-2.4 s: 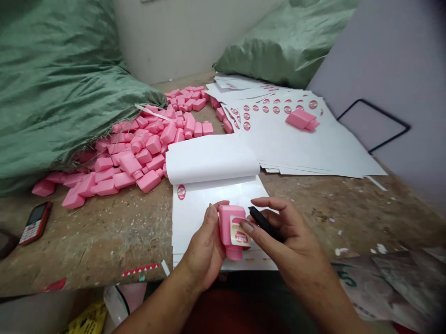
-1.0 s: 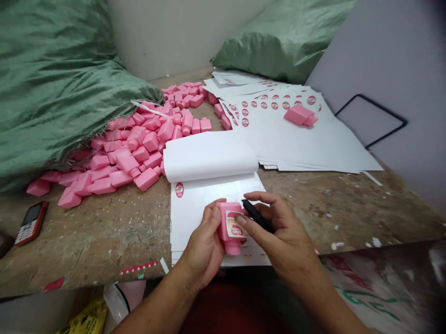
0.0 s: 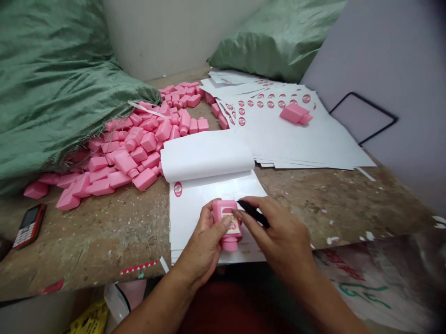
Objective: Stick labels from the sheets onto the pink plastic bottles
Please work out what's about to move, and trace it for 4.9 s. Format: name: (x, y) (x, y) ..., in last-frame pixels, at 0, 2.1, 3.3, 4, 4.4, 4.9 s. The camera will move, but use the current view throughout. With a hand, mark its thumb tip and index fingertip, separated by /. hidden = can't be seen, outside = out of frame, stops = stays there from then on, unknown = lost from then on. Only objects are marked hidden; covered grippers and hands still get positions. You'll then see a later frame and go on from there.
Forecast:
black pen-like tool: (254, 213) (304, 228) (283, 224) stops
pink plastic bottle: (145, 179) (155, 189) (241, 206) (235, 205) stops
left hand: (234, 213)/(226, 201) (173, 190)/(154, 183) (253, 201)/(247, 195) (244, 196)/(239, 191) stops
right hand: (241, 208)/(239, 204) (294, 225)/(287, 222) (275, 216)/(267, 218) (276, 217)/(266, 218) (276, 217)/(265, 218) (273, 217)/(263, 219)

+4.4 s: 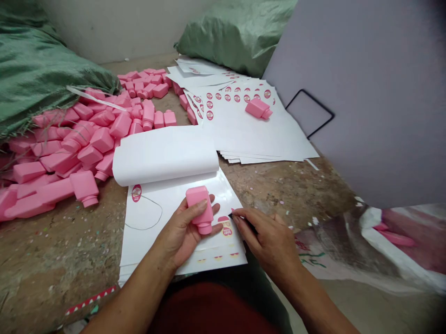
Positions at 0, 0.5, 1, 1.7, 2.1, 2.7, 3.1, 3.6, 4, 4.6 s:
black pen-like tool: (246, 224) (243, 222) (248, 223) (250, 225) (248, 223) (249, 223) (249, 222) (248, 223) (248, 222) (250, 244)
pink plastic bottle: (200, 209) (200, 209) (199, 209) (198, 208) (222, 230) (226, 247) (226, 248) (226, 248) (225, 248) (218, 263)
left hand: (207, 201)/(205, 193) (206, 202)/(205, 192) (206, 202)/(204, 192) (204, 201)/(204, 193) (236, 244)/(228, 216) (232, 258)/(232, 225) (229, 262)/(231, 227) (228, 262)/(232, 230) (230, 261)/(233, 229) (220, 291)/(231, 254)
right hand: (239, 216)/(231, 217) (237, 217)/(229, 218) (240, 216)/(233, 217) (243, 221)/(234, 214) (240, 216)/(233, 216) (242, 216)/(233, 215) (241, 215)/(233, 215) (241, 217)/(232, 216) (239, 216)/(231, 217) (236, 240)/(223, 222)

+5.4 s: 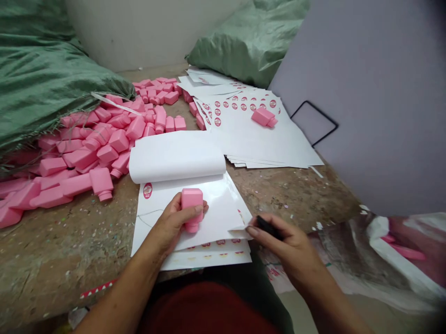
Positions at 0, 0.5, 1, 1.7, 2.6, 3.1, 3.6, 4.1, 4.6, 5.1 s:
black pen-like tool: (269, 228) (236, 220) (225, 218) (221, 215) (216, 212) (211, 213) (206, 214) (208, 245) (213, 247) (223, 175)
pink plastic bottle: (192, 208) (202, 228) (201, 228) (200, 227) (130, 271) hidden hidden hidden hidden hidden
pink plastic bottle: (77, 185) (77, 185) (77, 185) (77, 185) (77, 185) (77, 185) (77, 185) (73, 206) (79, 235) (120, 283)
pink and cream label: (239, 228) (215, 233) (206, 229) (206, 225) (129, 269) hidden hidden hidden hidden hidden
white label backing sheet: (195, 210) (195, 210) (195, 210) (195, 210) (195, 210) (195, 210) (195, 210) (195, 210) (185, 217) (176, 176)
left hand: (203, 204)/(200, 196) (193, 203)/(205, 202) (181, 201)/(202, 202) (208, 217)/(203, 201) (128, 279)/(140, 238) outside (85, 198)/(80, 185) (82, 211)/(61, 197) (67, 232)/(76, 220) (106, 281)/(133, 237)
right hand: (246, 224)/(248, 228) (214, 223)/(225, 214) (210, 217)/(215, 205) (209, 216)/(210, 203) (198, 216)/(202, 213) unknown

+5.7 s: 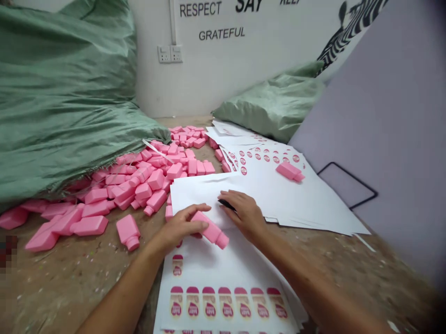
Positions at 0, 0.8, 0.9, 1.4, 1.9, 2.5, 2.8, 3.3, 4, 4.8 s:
black pen-like tool: (227, 204) (239, 260) (232, 298) (256, 318) (209, 273) (200, 268) (199, 267) (200, 271) (221, 282) (220, 293)
pink plastic bottle: (209, 229) (154, 270) (150, 278) (156, 284) (164, 286) (179, 304) (180, 306) (166, 278) (178, 291) (193, 306)
pink and cream label: (178, 265) (178, 265) (178, 265) (178, 265) (178, 265) (178, 265) (178, 265) (187, 278) (202, 300) (200, 300)
white label backing sheet: (208, 192) (219, 213) stops
left hand: (207, 224)/(211, 209) (149, 266)/(152, 246) (145, 271)/(145, 251) (158, 269)/(164, 249) (175, 301)/(177, 271) (177, 327)/(189, 285) (178, 326)/(190, 287) (175, 290)/(181, 264) (180, 270)/(180, 251) (177, 266)/(194, 264)
right hand: (224, 203)/(219, 199) (230, 259)/(221, 252) (228, 288)/(217, 280) (244, 315)/(229, 298) (202, 266)/(196, 264) (196, 262)/(193, 265) (197, 262)/(194, 266) (196, 264)/(189, 257) (199, 284)/(206, 275) (205, 289)/(207, 283)

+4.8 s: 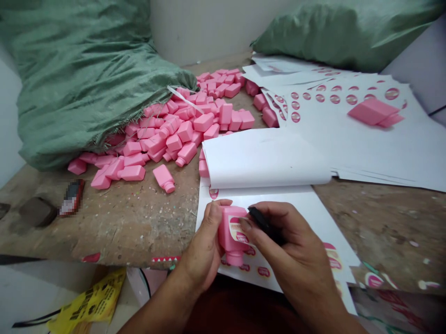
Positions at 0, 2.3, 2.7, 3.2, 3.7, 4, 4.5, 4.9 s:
black pen-like tool: (265, 225) (277, 229) (255, 244) (236, 236) (235, 234) (235, 234) (235, 235) (232, 272)
pink plastic bottle: (164, 178) (165, 175) (206, 205) (207, 203) stops
pink and cream label: (217, 241) (217, 241) (217, 241) (217, 241) (217, 241) (217, 241) (217, 241) (229, 239)
left hand: (216, 200)/(231, 203) (169, 181)/(165, 166) (210, 200)/(212, 189) (212, 196)/(212, 187) (211, 196)/(211, 188) (207, 194)/(209, 187) stops
right hand: (246, 221)/(249, 216) (272, 237)/(264, 234) (246, 237)/(239, 239) (232, 228)/(230, 235) (228, 231)/(228, 237) (230, 229)/(229, 235) (229, 230)/(228, 236) (224, 272)/(209, 251)

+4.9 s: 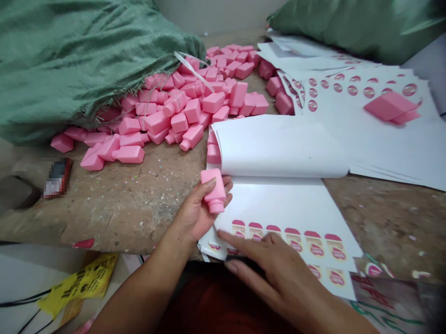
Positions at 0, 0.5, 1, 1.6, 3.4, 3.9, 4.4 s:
black pen-like tool: (244, 263) (321, 226) (307, 224) (298, 223) hidden hidden hidden
pink plastic bottle: (213, 189) (243, 218) (255, 227) (254, 226) (153, 261) hidden hidden
pink and cream label: (239, 229) (273, 229) (266, 227) (260, 224) hidden hidden hidden
left hand: (216, 179)/(221, 174) (256, 210)/(237, 185) (227, 194)/(246, 193) (259, 210)/(246, 197) (154, 275)/(164, 253) (60, 202)/(80, 192) (131, 162)/(136, 148)
right hand: (234, 262)/(218, 240) (284, 222)/(286, 220) (279, 217)/(290, 208) (274, 215)/(279, 208) unknown

